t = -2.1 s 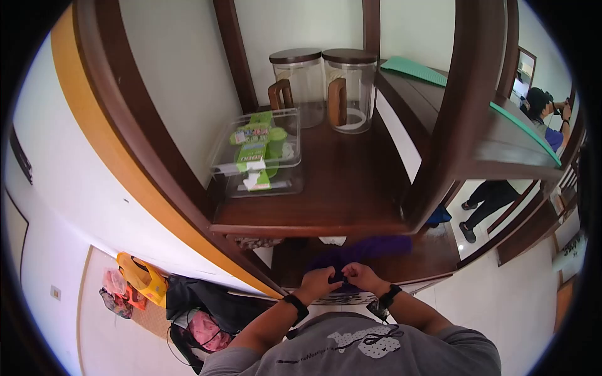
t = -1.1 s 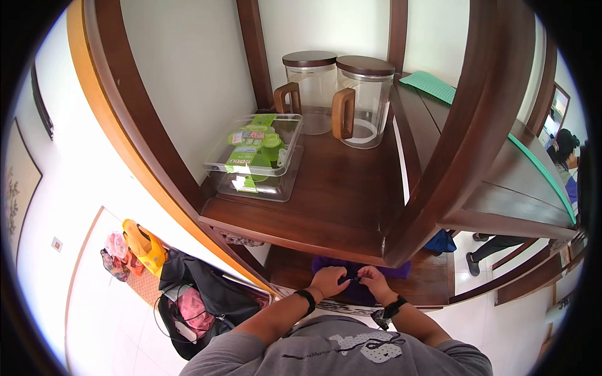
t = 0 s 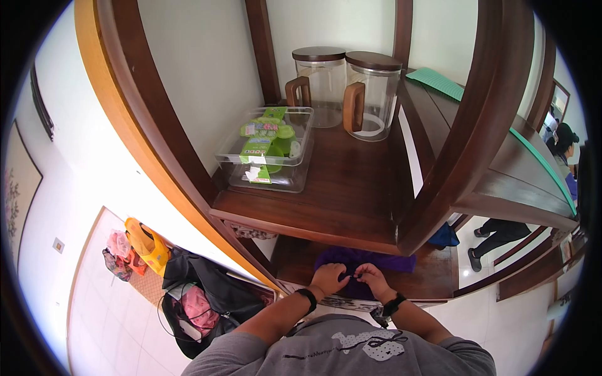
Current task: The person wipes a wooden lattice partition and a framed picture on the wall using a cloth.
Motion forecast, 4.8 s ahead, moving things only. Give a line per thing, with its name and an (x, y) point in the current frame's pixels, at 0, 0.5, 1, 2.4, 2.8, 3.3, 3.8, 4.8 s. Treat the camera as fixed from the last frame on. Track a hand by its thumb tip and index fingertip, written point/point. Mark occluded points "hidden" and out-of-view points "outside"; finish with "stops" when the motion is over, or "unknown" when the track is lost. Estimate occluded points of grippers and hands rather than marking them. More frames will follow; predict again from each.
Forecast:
purple cloth: (359, 265) (360, 265) (361, 264) (356, 263) (363, 263) (370, 261) (374, 259) (367, 266)
left hand: (348, 278)/(343, 273) (347, 278)/(342, 273) (349, 278)/(344, 272) (348, 288)/(356, 276) (351, 286)/(358, 275) (351, 288)/(357, 280) (348, 295)/(358, 287) (350, 293)/(358, 284)
right hand: (361, 276)/(359, 271) (364, 273)/(359, 273) (363, 272)/(359, 277) (379, 266)/(372, 267) (382, 267)/(377, 266) (373, 267)/(367, 267) (372, 273)/(367, 275) (381, 272)/(375, 273)

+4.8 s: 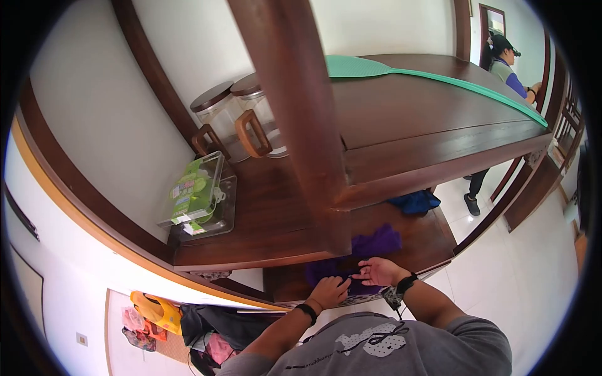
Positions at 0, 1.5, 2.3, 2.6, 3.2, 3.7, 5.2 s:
purple cloth: (352, 261) (376, 263) (375, 266) (390, 301) outside outside (302, 350)
left hand: (346, 292)/(350, 281) (389, 293)/(403, 284) (400, 286)/(400, 270) (419, 335)/(415, 330) outside outside outside/(288, 365)
right hand: (368, 261)/(362, 265) (418, 312)/(412, 310) (460, 311)/(460, 305) (432, 322)/(427, 317) outside outside (309, 349)/(306, 340)

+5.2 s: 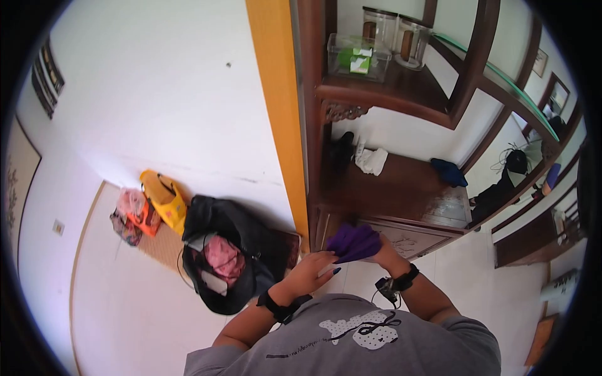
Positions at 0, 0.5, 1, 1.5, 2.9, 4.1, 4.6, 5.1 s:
purple cloth: (354, 243) (388, 195) (413, 199) (422, 196) (397, 203) (386, 204) stops
left hand: (331, 271)/(337, 256) (361, 235)/(369, 213) (404, 226)/(406, 203) (417, 222)/(415, 201) (398, 214)/(391, 197) (388, 209)/(383, 195) stops
right hand: (357, 246)/(355, 237) (392, 198)/(397, 177) (414, 219)/(416, 203) (437, 202)/(436, 195) (394, 200)/(394, 194) (387, 200)/(385, 193) stops

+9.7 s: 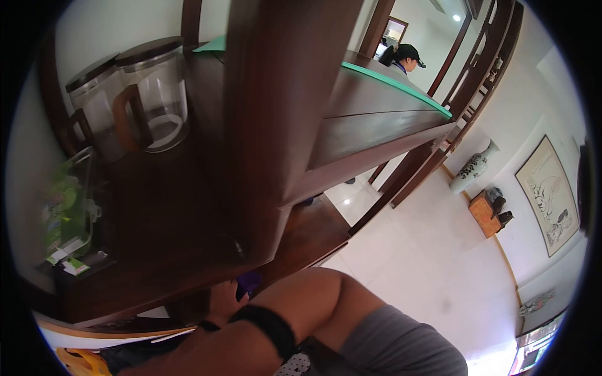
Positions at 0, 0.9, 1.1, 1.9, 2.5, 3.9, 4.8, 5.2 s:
purple cloth: (247, 283) (243, 288) (245, 287) (249, 268) (305, 250) (248, 261) (311, 239) (284, 252)
left hand: (242, 291)/(236, 282) (245, 296)/(236, 282) (246, 296)/(238, 282) (257, 299)/(250, 276) (306, 283)/(306, 261) (264, 294)/(250, 269) (314, 275)/(316, 247) (288, 287)/(287, 260)

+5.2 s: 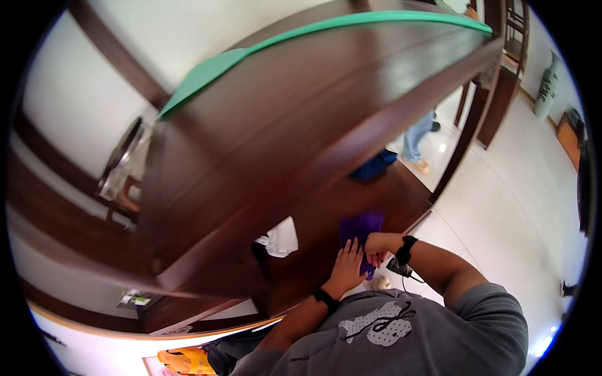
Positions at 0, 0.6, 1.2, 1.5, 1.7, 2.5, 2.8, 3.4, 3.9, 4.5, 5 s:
purple cloth: (360, 235) (305, 274) (357, 237) (382, 221) (383, 221) (328, 256) (330, 258) (337, 248) stops
left hand: (366, 273)/(362, 245) (317, 302)/(302, 278) (366, 270)/(362, 242) (387, 255)/(386, 228) (387, 255)/(386, 228) unknown
right hand: (367, 256)/(368, 263) (312, 286)/(313, 292) (369, 251)/(370, 260) (391, 240)/(392, 247) (390, 241)/(393, 249) (344, 276)/(336, 275) (339, 266)/(329, 261) (361, 240)/(363, 232) (358, 250)/(364, 240) (358, 250)/(368, 236) (353, 257)/(363, 240)

